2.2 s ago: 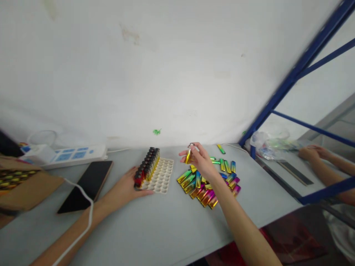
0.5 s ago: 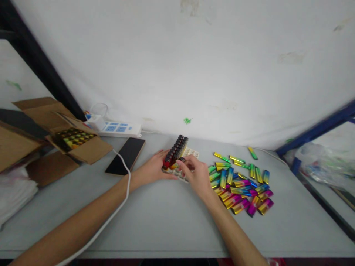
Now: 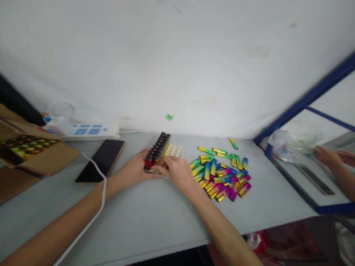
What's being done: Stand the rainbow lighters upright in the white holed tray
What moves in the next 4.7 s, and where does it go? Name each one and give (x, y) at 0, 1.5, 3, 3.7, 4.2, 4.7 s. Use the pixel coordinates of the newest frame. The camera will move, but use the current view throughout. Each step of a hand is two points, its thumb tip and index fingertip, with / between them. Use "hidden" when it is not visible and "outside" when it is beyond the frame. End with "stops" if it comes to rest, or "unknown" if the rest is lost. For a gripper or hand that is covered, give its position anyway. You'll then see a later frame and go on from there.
green and gold rainbow lighter: hidden (203, 143) (178, 141) (175, 138) (175, 141) (172, 142)
right hand: (151, 168)/(161, 168) (206, 136)/(205, 140) (175, 138)/(175, 139) (172, 138)/(173, 137) (172, 142)/(174, 143) (172, 146)/(172, 145)

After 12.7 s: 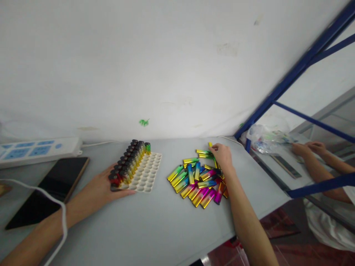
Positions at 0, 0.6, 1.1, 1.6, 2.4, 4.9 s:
green and gold rainbow lighter: (211, 146) (207, 140) (155, 157) (155, 161) (150, 154) (147, 152)
right hand: (210, 148)/(211, 148) (203, 140)/(201, 138) (162, 142)/(161, 147) (152, 154)/(159, 167) (154, 153)/(154, 153) (193, 161)/(192, 158)

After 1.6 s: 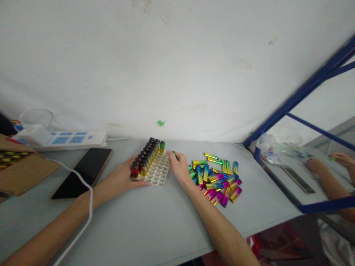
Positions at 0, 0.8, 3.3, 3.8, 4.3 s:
green and gold rainbow lighter: (175, 154) (170, 150) (161, 149) stops
green and gold rainbow lighter: (199, 163) (199, 163) (199, 160) (193, 143) (178, 149)
right hand: (167, 151)/(171, 163) (168, 150)/(168, 151) (201, 163)/(201, 160) (194, 138)/(193, 141) (171, 145)/(174, 159)

